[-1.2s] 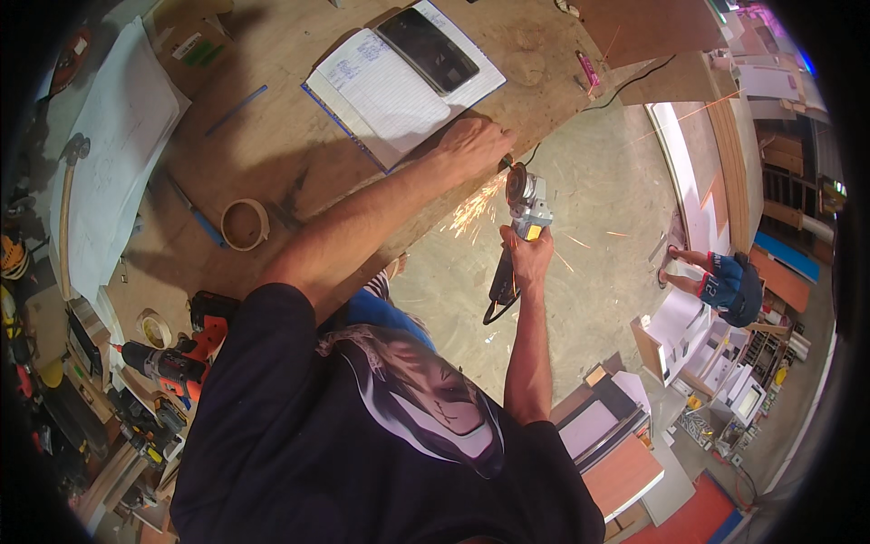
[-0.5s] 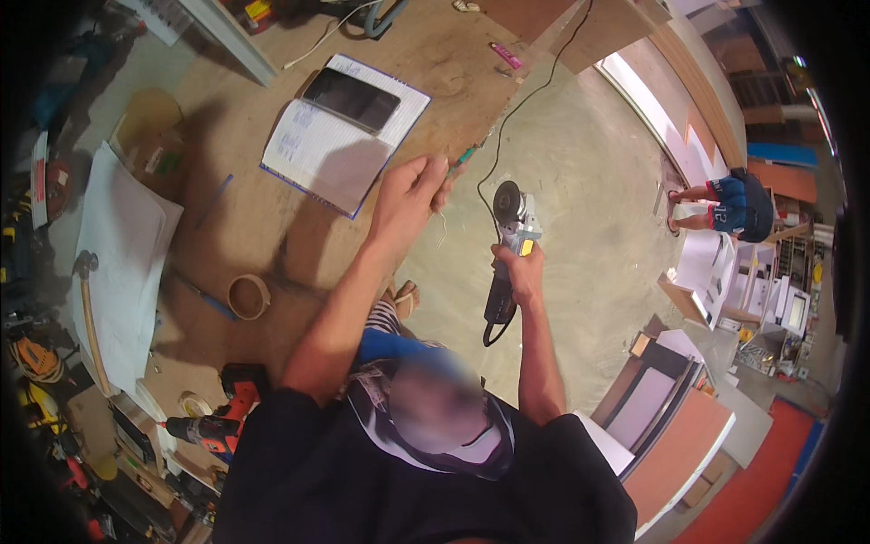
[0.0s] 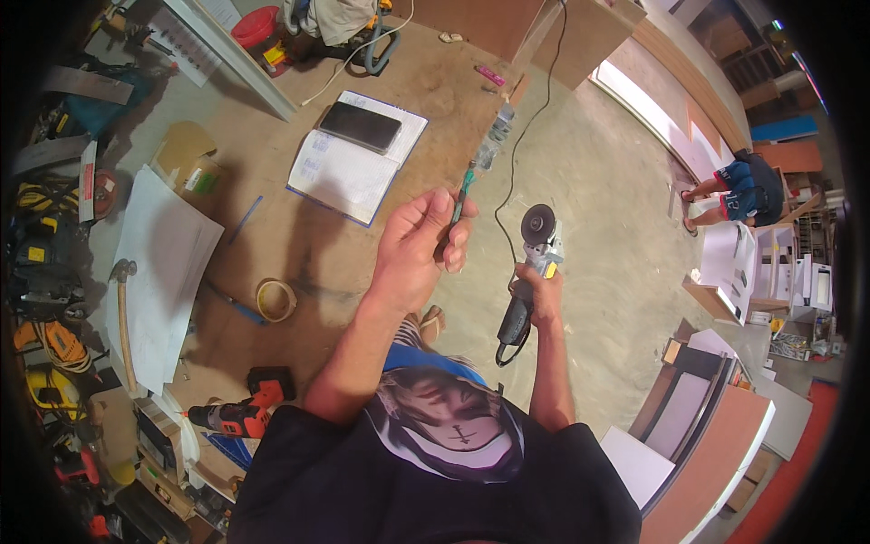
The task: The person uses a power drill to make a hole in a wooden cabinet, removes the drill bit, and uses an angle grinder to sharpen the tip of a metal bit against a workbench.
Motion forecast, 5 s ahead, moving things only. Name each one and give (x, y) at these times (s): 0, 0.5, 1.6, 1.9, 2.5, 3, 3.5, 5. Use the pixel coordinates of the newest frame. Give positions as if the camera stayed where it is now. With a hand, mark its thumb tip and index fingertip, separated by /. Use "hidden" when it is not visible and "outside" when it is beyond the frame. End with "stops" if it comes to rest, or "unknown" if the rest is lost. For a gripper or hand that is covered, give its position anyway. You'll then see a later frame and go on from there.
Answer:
grey angle grinder: (536, 262) (549, 244) (462, 81) (458, 89) (461, 91) (454, 89) (468, 145) hidden
green metal drill bit: (464, 190) (412, 204) (373, 310) (388, 366) (381, 394) (377, 415) (370, 466) hidden
left hand: (443, 193)/(469, 209) (395, 209)/(419, 216) (384, 315)/(388, 310) (399, 362)/(400, 357) (392, 394)/(392, 385) (387, 418)/(377, 406) (379, 466)/(373, 455) (421, 499)/(430, 493)
right hand: (520, 267)/(524, 264) (564, 248)/(537, 231) (443, 104)/(460, 104) (443, 105)/(464, 102) (459, 121)/(480, 104) (449, 120)/(475, 100) (379, 318)/(368, 309) (261, 518)/(267, 515)

